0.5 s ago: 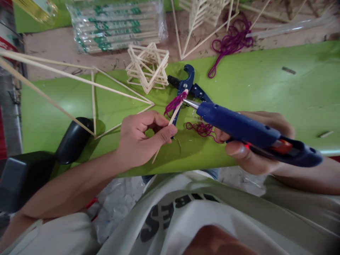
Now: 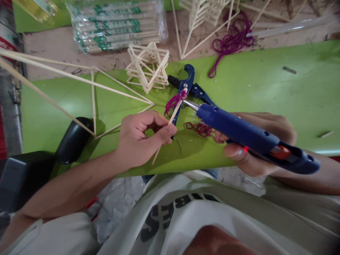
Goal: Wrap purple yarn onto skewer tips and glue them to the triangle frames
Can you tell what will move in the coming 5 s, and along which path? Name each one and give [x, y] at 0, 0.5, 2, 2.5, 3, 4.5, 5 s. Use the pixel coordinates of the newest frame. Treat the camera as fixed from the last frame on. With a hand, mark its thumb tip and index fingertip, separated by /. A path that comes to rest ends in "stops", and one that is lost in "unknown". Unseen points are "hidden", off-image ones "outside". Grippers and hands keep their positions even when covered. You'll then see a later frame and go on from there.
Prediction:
blue hot glue gun: hidden [246, 136] [247, 129] [247, 129] [247, 123] [272, 62] [320, 52]
wooden skewer with purple yarn tip: [170, 123] [170, 122] [170, 121] [170, 121] [170, 121] [164, 121] [154, 124]
left hand: [178, 127]/[169, 132] [176, 125]/[173, 132] [177, 124]/[178, 130] [176, 123]/[175, 130] [176, 124]/[175, 130] [174, 120]/[174, 125] [166, 121]/[168, 121]

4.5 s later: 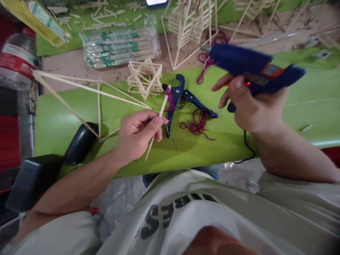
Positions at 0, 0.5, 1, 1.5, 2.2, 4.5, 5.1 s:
blue hot glue gun: [252, 69] [294, 58] [285, 68] [271, 84] stops
wooden skewer with purple yarn tip: [159, 120] [150, 122] [159, 121] [160, 93] [132, 73] [124, 73] [124, 77]
left hand: [167, 118]/[168, 123] [159, 119]/[162, 120] [166, 126]/[166, 124] [153, 101]/[160, 100] [132, 78]/[140, 87] [122, 79]/[129, 94] [114, 83]/[130, 101]
right hand: [232, 82]/[227, 87] [310, 59]/[309, 69] unknown

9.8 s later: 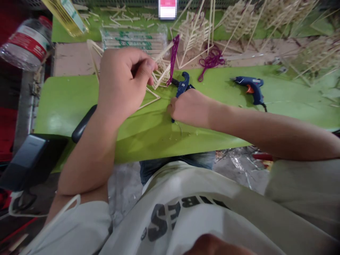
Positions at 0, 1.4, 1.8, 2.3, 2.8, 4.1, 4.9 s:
left hand: [151, 61]/[158, 77] [152, 61]/[157, 76] [153, 62]/[158, 77] [154, 63]/[159, 76] [156, 62]/[159, 77] [156, 66]/[158, 81] [157, 63]/[156, 79]

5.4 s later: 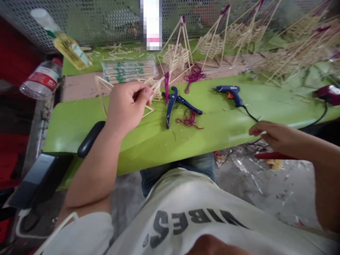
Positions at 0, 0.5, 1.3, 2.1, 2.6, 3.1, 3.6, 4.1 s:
wooden skewer with purple yarn tip: [155, 86] [155, 87] [165, 97] [157, 91] [165, 96] [162, 94] [167, 96] [158, 87]
left hand: [150, 90]/[153, 99] [155, 92]/[156, 97] [163, 99]/[163, 103] [156, 94]/[158, 100] [162, 99]/[163, 105] [160, 98]/[161, 101] [162, 102]/[164, 105] [157, 88]/[160, 91]

